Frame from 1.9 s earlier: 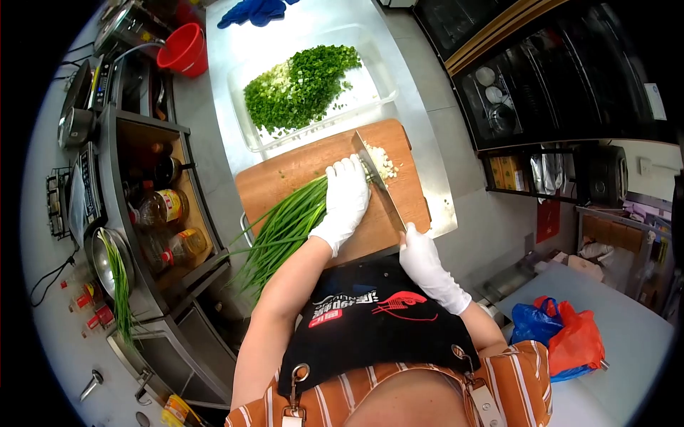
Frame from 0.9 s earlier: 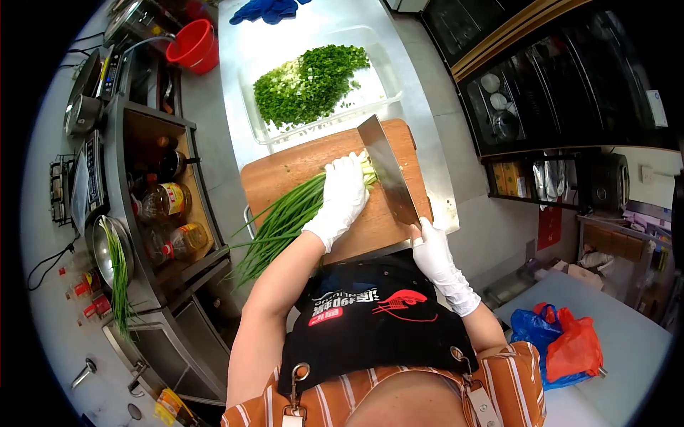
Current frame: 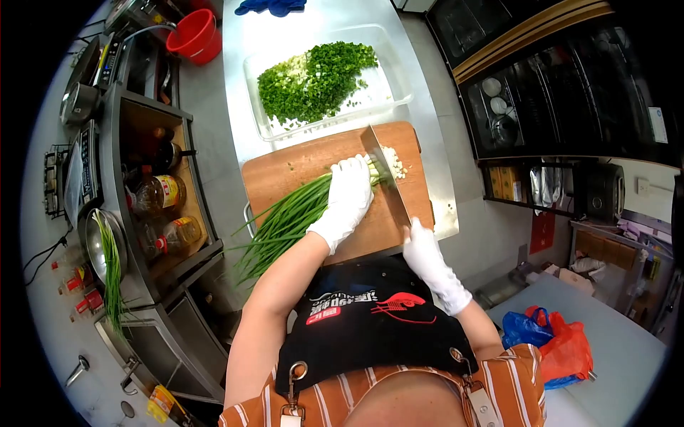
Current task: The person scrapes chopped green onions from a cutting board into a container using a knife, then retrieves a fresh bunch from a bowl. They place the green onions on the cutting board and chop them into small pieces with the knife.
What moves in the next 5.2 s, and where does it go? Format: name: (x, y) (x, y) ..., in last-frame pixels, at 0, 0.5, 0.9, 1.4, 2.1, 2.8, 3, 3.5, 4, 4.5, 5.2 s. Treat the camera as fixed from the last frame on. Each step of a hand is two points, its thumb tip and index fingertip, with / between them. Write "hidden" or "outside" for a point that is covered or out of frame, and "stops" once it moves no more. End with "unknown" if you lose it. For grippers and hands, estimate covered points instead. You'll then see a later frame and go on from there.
left hand: (365, 186)/(358, 156) (366, 186)/(359, 156) (365, 186)/(358, 155) (365, 187)/(358, 156) (366, 186)/(358, 157) (366, 187)/(358, 158) (366, 187)/(358, 158) (365, 187)/(357, 155) (376, 206)/(354, 156) (353, 145)/(343, 111) (355, 152)/(343, 121)
right hand: (406, 231)/(411, 228) (415, 234)/(420, 229) (411, 237)/(417, 236) (406, 235)/(412, 235) (415, 235)/(420, 230) (406, 233)/(412, 234) (407, 238)/(412, 237) (399, 223)/(406, 223) (402, 221)/(408, 221) (404, 220)/(409, 216) (421, 233)/(425, 236)

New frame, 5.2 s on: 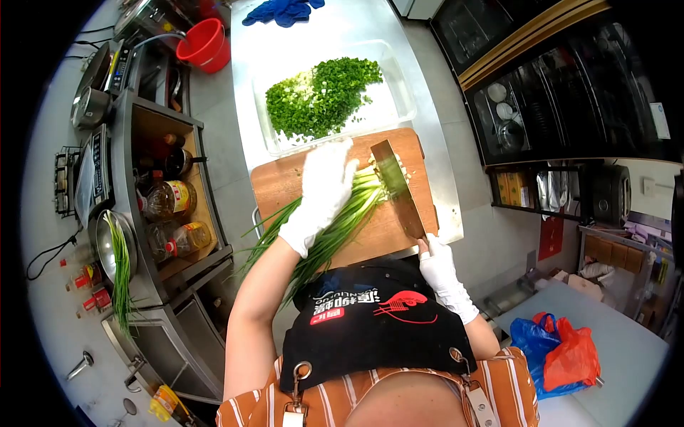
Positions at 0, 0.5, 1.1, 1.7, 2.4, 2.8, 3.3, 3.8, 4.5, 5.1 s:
steel cleaver: (399, 191) (401, 195) (395, 199) (385, 186) (391, 194) (387, 195) (395, 186) (392, 192) (382, 187) (387, 185)
left hand: (357, 165)/(345, 137) (375, 206)/(359, 172) (373, 203)/(359, 173) (369, 202)/(359, 174) (371, 201)/(359, 174) (370, 202)/(360, 174) (371, 201)/(358, 173) (371, 202)/(359, 173) (371, 200)/(359, 173) (377, 206)/(359, 172)
right hand: (421, 242)/(425, 245) (423, 247)/(428, 249) (413, 253)/(418, 253) (405, 242)/(411, 240) (411, 247)/(418, 249) (407, 249)/(413, 249) (412, 232)/(418, 230) (412, 244)/(419, 245) (403, 239)/(409, 238) (408, 231)/(413, 231)

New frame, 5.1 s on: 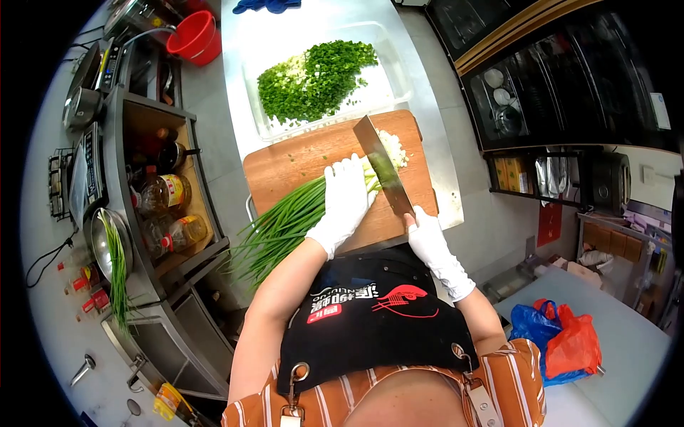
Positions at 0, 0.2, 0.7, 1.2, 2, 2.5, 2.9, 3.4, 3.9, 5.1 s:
right hand: (407, 216)/(412, 215) (410, 224)/(416, 225) (410, 230)/(416, 231) (405, 231)/(412, 231) (412, 227)/(418, 229) (407, 233)/(413, 234) (402, 229)/(411, 229) (410, 225)/(415, 226) (402, 234)/(410, 234) (403, 232)/(410, 232)

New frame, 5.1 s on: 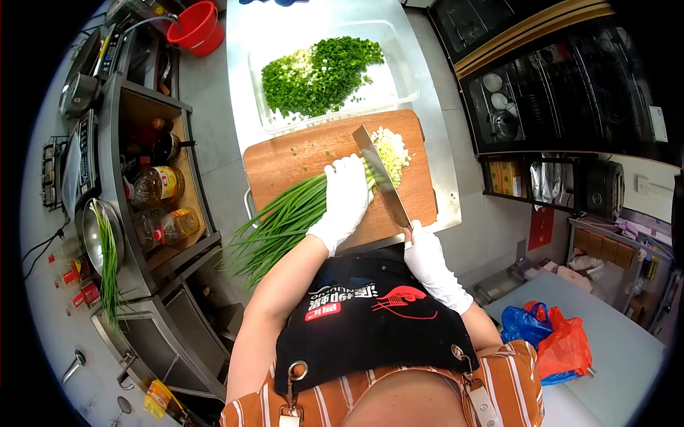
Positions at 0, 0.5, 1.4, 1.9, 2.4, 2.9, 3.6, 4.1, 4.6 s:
steel cleaver: (382, 177) (373, 164) (385, 168) (381, 177) (374, 166) (389, 177) (377, 174) (376, 167) (382, 174)
left hand: (369, 185)/(353, 156) (369, 188)/(353, 155) (365, 200)/(347, 159) stops
right hand: (404, 231)/(411, 231) (394, 217)/(402, 218) (408, 226)/(414, 227) (403, 232)/(410, 233) (394, 218)/(401, 219) (410, 228)/(416, 229) (399, 231)/(407, 233) (396, 217)/(403, 217) (406, 229)/(413, 232)

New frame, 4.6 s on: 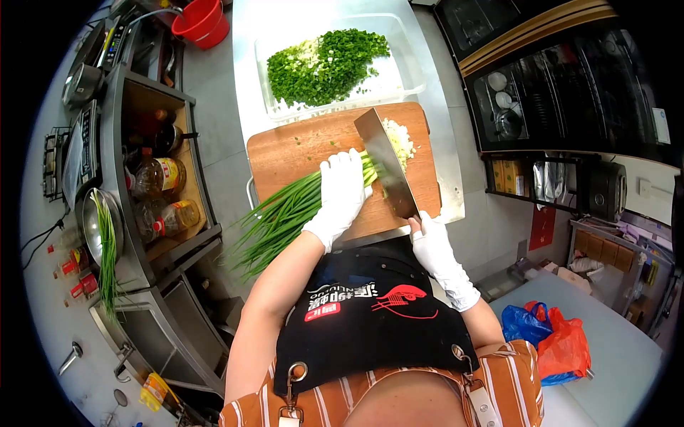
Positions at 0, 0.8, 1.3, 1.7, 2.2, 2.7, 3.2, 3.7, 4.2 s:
steel cleaver: (387, 164) (388, 164) (386, 170) (374, 156) (387, 163) (385, 168) (379, 158) (381, 162) (380, 171)
right hand: (410, 221)/(417, 224) (413, 220)/(419, 222) (410, 224)/(417, 225) (395, 207)/(402, 208) (411, 219)/(417, 222) (407, 222)/(413, 223) (400, 207)/(406, 209) (406, 218)/(411, 220) (401, 223)/(409, 225)

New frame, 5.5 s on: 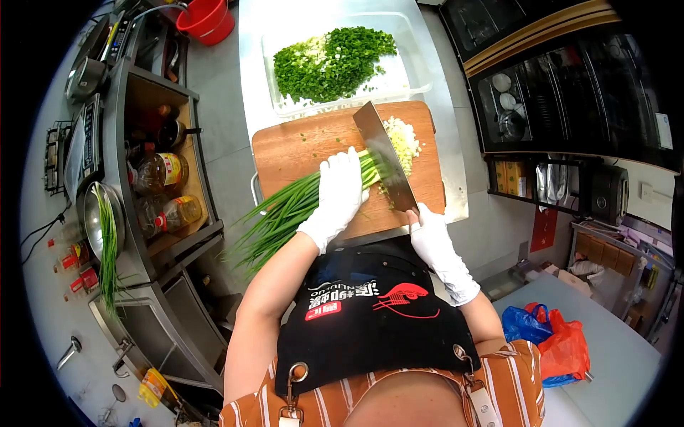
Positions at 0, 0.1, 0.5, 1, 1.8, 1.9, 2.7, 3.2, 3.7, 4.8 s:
right hand: (409, 213)/(415, 216) (410, 214)/(416, 217) (407, 215)/(413, 216) (397, 201)/(402, 201) (406, 216)/(413, 217) (404, 212)/(409, 213) (410, 210)/(414, 211) (407, 218)/(413, 221) (400, 210)/(406, 211) (409, 220)/(415, 222)

